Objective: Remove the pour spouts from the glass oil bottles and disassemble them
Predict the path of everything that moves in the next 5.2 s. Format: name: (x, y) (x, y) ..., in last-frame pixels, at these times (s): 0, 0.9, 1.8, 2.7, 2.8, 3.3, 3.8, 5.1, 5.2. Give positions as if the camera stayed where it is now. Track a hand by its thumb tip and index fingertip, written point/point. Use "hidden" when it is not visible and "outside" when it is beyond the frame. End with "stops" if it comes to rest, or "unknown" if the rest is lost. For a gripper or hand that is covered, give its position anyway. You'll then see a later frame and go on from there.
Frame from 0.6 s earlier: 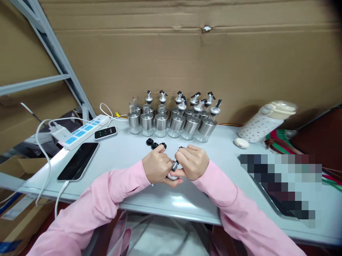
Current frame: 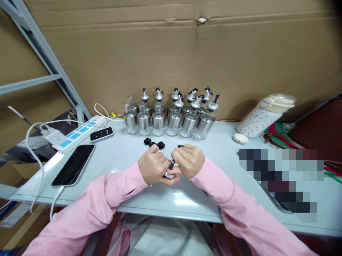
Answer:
silver pour spout body: (169, 173) (171, 175) (170, 173) (162, 162) stops
small black nozzle tube: (172, 164) (174, 166) (176, 164) hidden hidden hidden (186, 151) (183, 150) (183, 150)
left hand: (182, 177)/(163, 171) (184, 181)/(165, 173) (182, 179)/(165, 172) (171, 173)/(159, 161) (168, 170)/(158, 159) (168, 170)/(159, 159) (168, 171)/(158, 161) stops
right hand: (165, 173)/(177, 163) (167, 173)/(178, 164) (169, 171)/(178, 163) (194, 129)/(200, 135) (191, 135)/(196, 137) (188, 144)/(189, 146) (190, 145)/(186, 146) (186, 151)/(181, 150) (186, 151)/(181, 150)

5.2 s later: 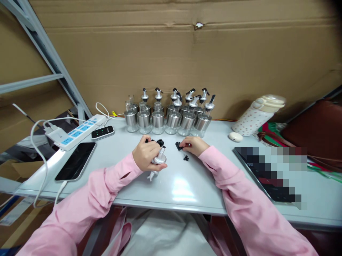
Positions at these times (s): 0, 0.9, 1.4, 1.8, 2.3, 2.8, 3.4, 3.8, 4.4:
right hand: (184, 149)/(179, 148) (180, 150)/(179, 150) (186, 152)/(181, 148) (188, 151)/(180, 147) (186, 152)/(180, 147) (179, 150)/(178, 149) (183, 140)/(186, 146) (183, 137)/(184, 145) (181, 139)/(179, 144)

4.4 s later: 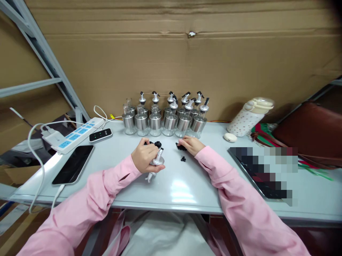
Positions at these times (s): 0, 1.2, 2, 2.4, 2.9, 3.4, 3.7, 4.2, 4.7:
right hand: (178, 140)/(177, 146) (174, 141)/(178, 150) (184, 156)/(186, 157) (180, 158)/(182, 159) (180, 160)/(182, 159) (179, 158)/(182, 159) (180, 159)/(183, 158) (179, 158)/(181, 159) (180, 161)/(182, 159)

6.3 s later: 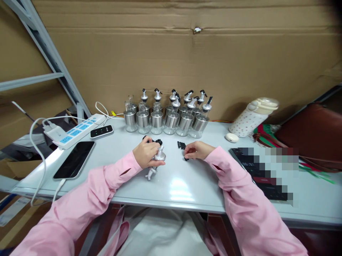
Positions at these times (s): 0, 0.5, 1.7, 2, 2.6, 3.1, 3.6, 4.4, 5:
right hand: (183, 159)/(186, 157) (186, 159)/(187, 155) (183, 159)/(185, 155) (184, 158)/(186, 156) (186, 158)/(187, 157) (184, 159)/(186, 157) (188, 160)/(188, 156) (184, 157)/(186, 154) (165, 156)/(167, 153)

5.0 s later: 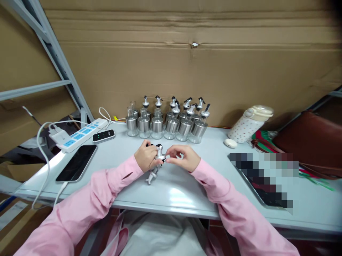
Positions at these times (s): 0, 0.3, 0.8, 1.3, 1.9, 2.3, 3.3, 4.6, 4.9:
silver pour spout body: (160, 156) (158, 150) (166, 156) (165, 149) (157, 145) (141, 135) (154, 169) stops
round black spout stopper: (162, 161) (162, 153) (172, 156) (171, 149) (163, 145) (189, 136) (155, 141) stops
left hand: (163, 164)/(158, 159) (162, 161)/(161, 154) (165, 160)/(162, 156) (163, 146)/(158, 153) (157, 136)/(149, 149) (141, 128)/(136, 140) (162, 181)/(166, 165) (150, 146)/(152, 144) (150, 148)/(152, 142)
right hand: (165, 160)/(167, 157) (160, 160)/(160, 159) (167, 151)/(173, 161) (170, 141)/(170, 156) (164, 147)/(166, 151) (185, 140)/(184, 135) (158, 141)/(152, 139) (159, 149)/(155, 144) (159, 149)/(155, 142)

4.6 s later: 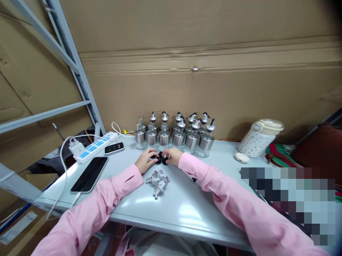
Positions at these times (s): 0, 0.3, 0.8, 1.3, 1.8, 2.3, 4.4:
glass oil bottle with steel sleeve and spout: (179, 139) (179, 139) (179, 139) (179, 139) (179, 139) (179, 139) (182, 178)
left hand: (157, 159)/(159, 157) (157, 161)/(159, 155) (157, 159)/(159, 150) (158, 161)/(159, 151) (157, 161)/(160, 159) (157, 161)/(159, 154) (186, 196)/(180, 172)
right hand: (166, 162)/(162, 157) (167, 162)/(162, 155) (164, 161)/(161, 155) (165, 162)/(162, 154) (166, 163)/(162, 157) (175, 132)/(179, 126) unknown

